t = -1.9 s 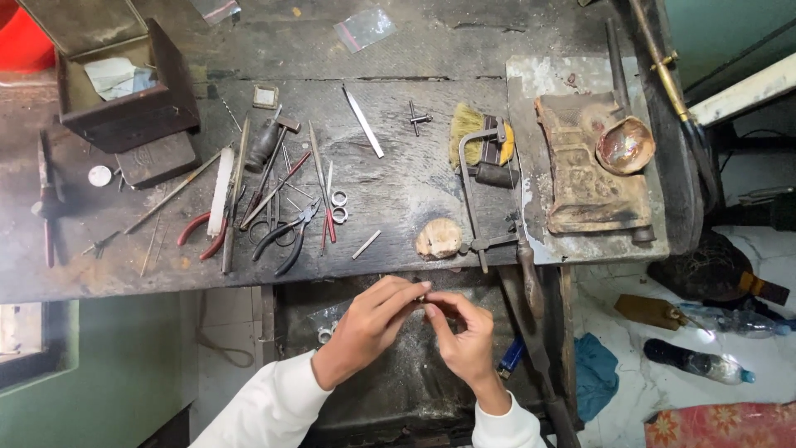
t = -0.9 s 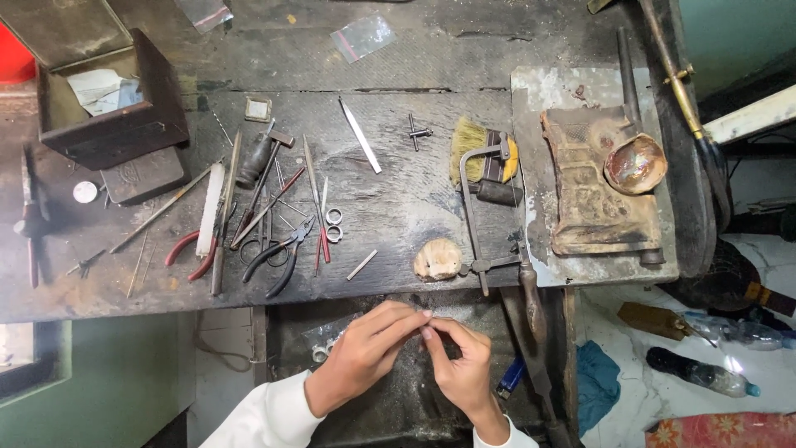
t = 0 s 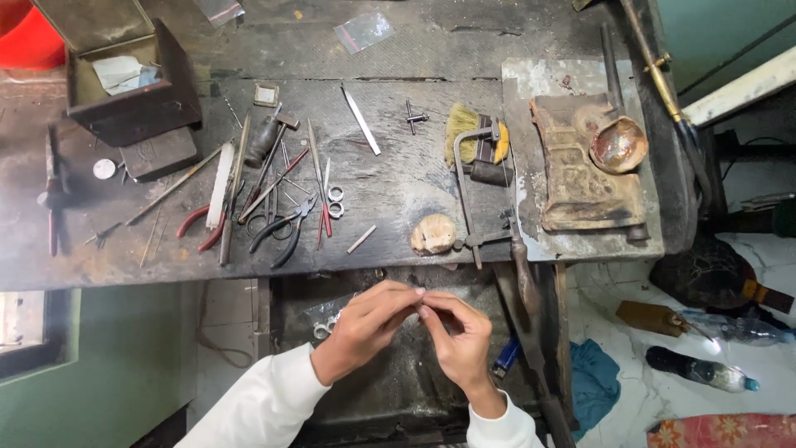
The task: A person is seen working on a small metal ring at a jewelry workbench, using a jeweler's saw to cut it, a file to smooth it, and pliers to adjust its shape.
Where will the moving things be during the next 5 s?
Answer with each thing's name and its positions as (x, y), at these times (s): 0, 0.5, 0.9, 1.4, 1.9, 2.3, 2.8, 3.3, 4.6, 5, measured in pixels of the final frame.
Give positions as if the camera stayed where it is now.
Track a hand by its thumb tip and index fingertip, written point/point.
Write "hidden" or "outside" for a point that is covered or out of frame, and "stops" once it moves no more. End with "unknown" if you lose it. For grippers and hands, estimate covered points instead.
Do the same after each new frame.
silver ring: (336, 210) (336, 210) (336, 210) (336, 210) (336, 210) (336, 210) (336, 210) (336, 210) (415, 273) (420, 280)
tiny silver ring setting: (419, 300) (419, 297) (423, 295) (426, 293) (426, 295) (425, 295) (427, 306) (430, 297) (433, 280) (429, 285)
left hand: (418, 311)/(422, 292) (412, 307)/(411, 286) (420, 310)/(422, 284) (420, 307)/(424, 295) (419, 301)/(421, 293) (418, 301)/(421, 292) (422, 308)/(412, 303) outside (418, 285)/(413, 273) (422, 291)/(419, 284)
right hand: (421, 308)/(421, 300) (427, 306)/(426, 298) (427, 304)/(434, 290) (423, 304)/(434, 293) (426, 303)/(433, 291) (426, 301)/(432, 291) (433, 307)/(432, 304) (432, 301)/(431, 302) (436, 284)/(434, 281) (434, 285)/(432, 281)

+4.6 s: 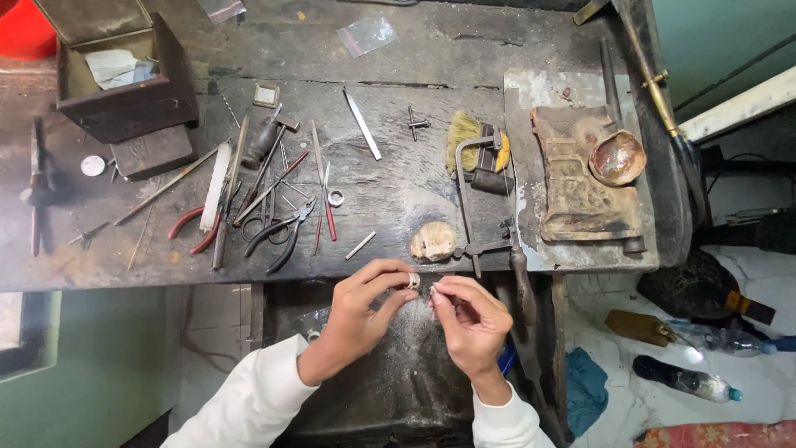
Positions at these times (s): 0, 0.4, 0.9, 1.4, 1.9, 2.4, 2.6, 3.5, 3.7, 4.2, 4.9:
left hand: (417, 294)/(412, 282) (421, 300)/(419, 293) stops

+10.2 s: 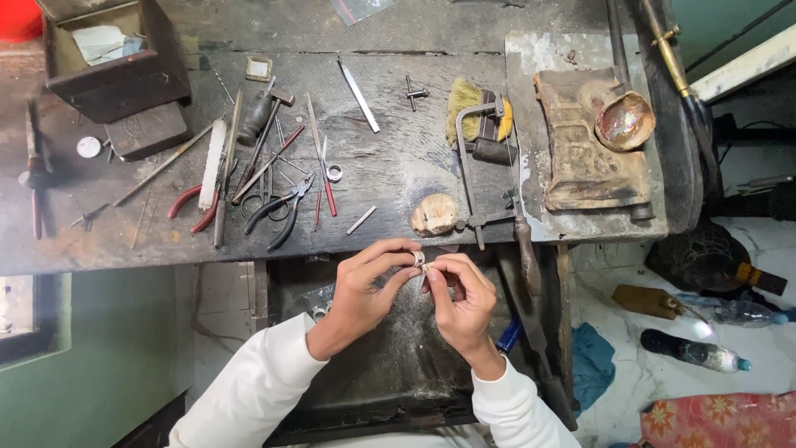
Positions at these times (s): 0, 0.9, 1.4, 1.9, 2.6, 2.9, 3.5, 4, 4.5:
left hand: (418, 267)/(418, 265) (418, 264)/(421, 265) (419, 267)/(421, 267) (419, 266)/(419, 264) (416, 269)/(424, 271) (416, 269)/(422, 273) (416, 276)/(421, 284) (420, 273)/(420, 277) (421, 275)/(419, 276)
right hand: (435, 267)/(430, 267) (433, 266)/(428, 275) (433, 266)/(429, 278) (432, 266)/(427, 274) (432, 274)/(429, 283) (431, 275)/(427, 281) (430, 279)/(428, 288) (430, 275)/(426, 281) (434, 275)/(430, 281)

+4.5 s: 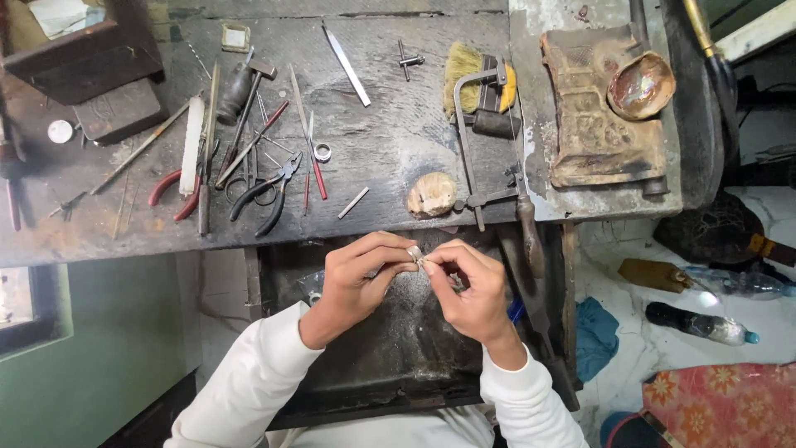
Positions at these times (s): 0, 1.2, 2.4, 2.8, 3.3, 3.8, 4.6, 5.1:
silver ring: (414, 253) (410, 247) (407, 255) (384, 247) (294, 261) (282, 254) (289, 254) (293, 253)
tiny silver ring setting: (420, 261) (417, 253) (415, 259) (409, 256) (368, 209) (369, 210) (369, 211) hidden
left hand: (416, 259)/(415, 261) (408, 249)/(411, 253) (408, 256)/(409, 261) (383, 253)/(382, 255) (301, 268)/(293, 265) (293, 259)/(264, 235) (291, 250)/(269, 231) (301, 260)/(290, 258)
right hand: (430, 259)/(426, 266) (424, 255)/(419, 256) (422, 259)/(415, 263) (414, 255)/(408, 256) (373, 218)/(368, 213) (326, 205)/(329, 205) (297, 211)/(302, 191) (308, 246)/(297, 216)

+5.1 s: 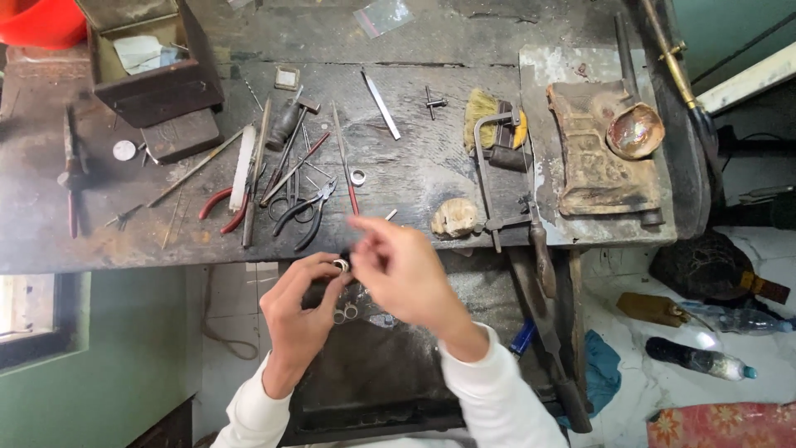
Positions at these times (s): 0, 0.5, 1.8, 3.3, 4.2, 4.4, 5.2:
silver ring: (340, 265) (492, 225) (487, 211) (501, 215) (487, 222) stops
short needle file with thin red handle: hidden (503, 245) (490, 233) (500, 233) stops
left hand: (345, 271)/(337, 269) (490, 235)/(486, 228) (493, 223)/(482, 222) (493, 217)/(499, 209) (489, 224)/(494, 214) stops
right hand: (356, 258)/(346, 231) (511, 273)/(494, 256) (514, 246)/(496, 227) (521, 245)/(507, 225) (518, 239)/(500, 226) (516, 237)/(498, 223) (519, 247)/(503, 231)

